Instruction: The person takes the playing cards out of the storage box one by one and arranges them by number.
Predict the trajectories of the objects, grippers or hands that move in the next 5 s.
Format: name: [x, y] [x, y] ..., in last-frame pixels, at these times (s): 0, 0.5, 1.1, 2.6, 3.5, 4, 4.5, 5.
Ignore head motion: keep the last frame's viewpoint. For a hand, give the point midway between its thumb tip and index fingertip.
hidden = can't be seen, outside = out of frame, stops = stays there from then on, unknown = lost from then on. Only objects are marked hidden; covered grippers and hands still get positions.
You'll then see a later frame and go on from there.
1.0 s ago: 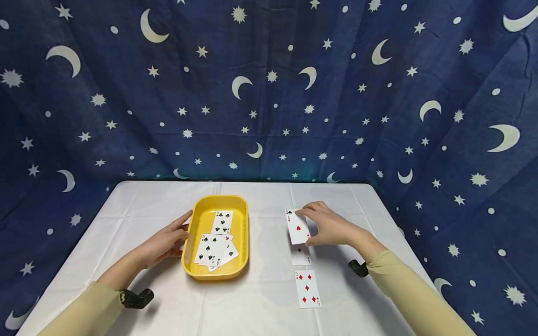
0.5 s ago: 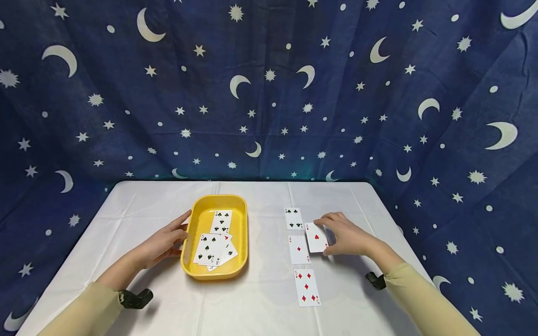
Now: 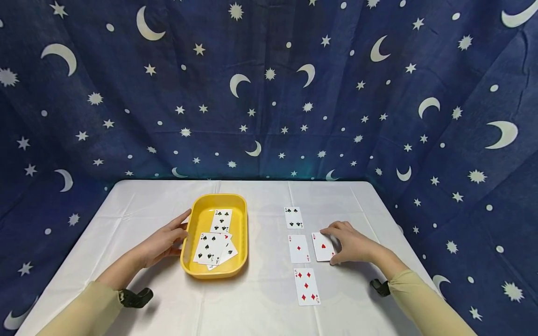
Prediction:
right hand: [328, 249] [327, 249] [327, 250] [297, 220] [228, 230] [217, 246] [215, 252] [213, 251]

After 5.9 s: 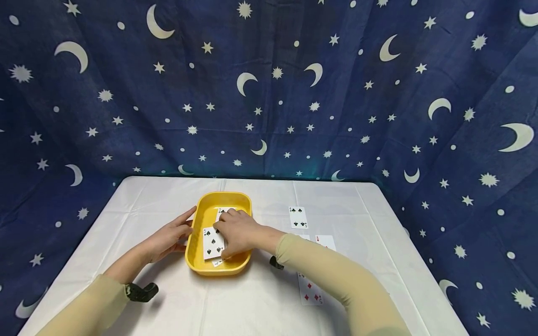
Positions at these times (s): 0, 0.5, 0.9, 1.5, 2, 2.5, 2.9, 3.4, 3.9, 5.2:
five of spades playing card: [214, 242] [229, 228] [252, 222] [285, 230] [316, 248] [333, 266] [338, 279] [336, 284] stops
right hand: [218, 244] [233, 229] [256, 222] [289, 231] [322, 250] [340, 268] [345, 280] [343, 283] [343, 284] [341, 274]

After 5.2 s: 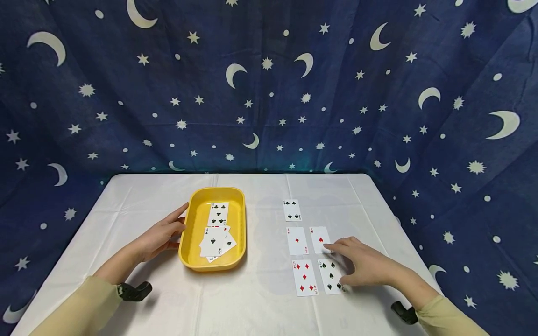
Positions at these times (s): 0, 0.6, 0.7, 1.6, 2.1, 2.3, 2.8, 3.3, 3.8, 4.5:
ace of clubs playing card: [213, 241] [213, 241] [213, 241] [213, 241] [213, 241] [213, 241] [212, 242] [212, 242] [211, 241] [226, 225]
right hand: [335, 265] [293, 233] [284, 230] [226, 233] [219, 245] [219, 245] [218, 247] [217, 247] [215, 245] [229, 228]

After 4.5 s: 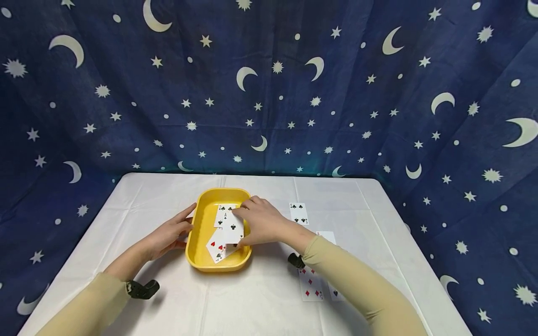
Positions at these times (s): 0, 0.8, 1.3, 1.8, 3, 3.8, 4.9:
ace of clubs playing card: [233, 227] [293, 218] [323, 224] [345, 229] [355, 243] stops
right hand: [236, 230] [297, 220] [327, 225] [350, 231] [360, 246] stops

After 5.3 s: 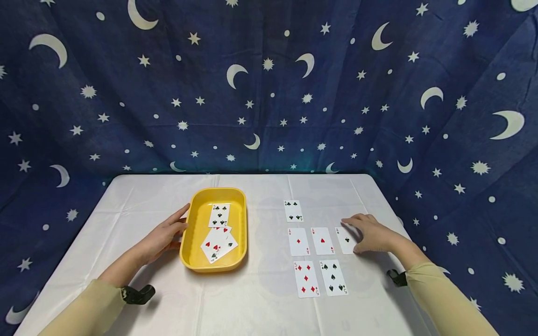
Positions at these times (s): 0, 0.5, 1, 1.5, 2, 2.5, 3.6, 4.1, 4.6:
right hand: [351, 237] [336, 225] [305, 213] [267, 210] [228, 211] [221, 220] [218, 227] stops

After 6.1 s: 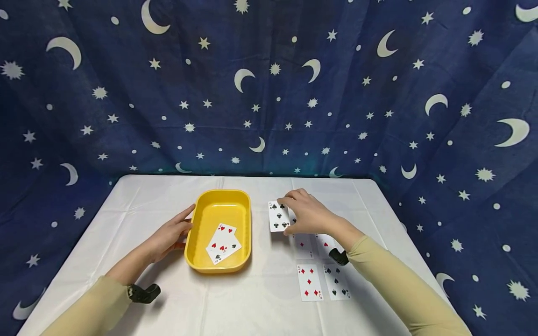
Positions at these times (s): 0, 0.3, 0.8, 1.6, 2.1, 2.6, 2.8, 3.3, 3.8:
five of clubs playing card: [279, 216] [296, 220] [323, 233] [356, 259] [365, 272] [364, 278] stops
right hand: [282, 218] [299, 222] [327, 235] [361, 259] [370, 274] [369, 281] [369, 282] [369, 282] [368, 276]

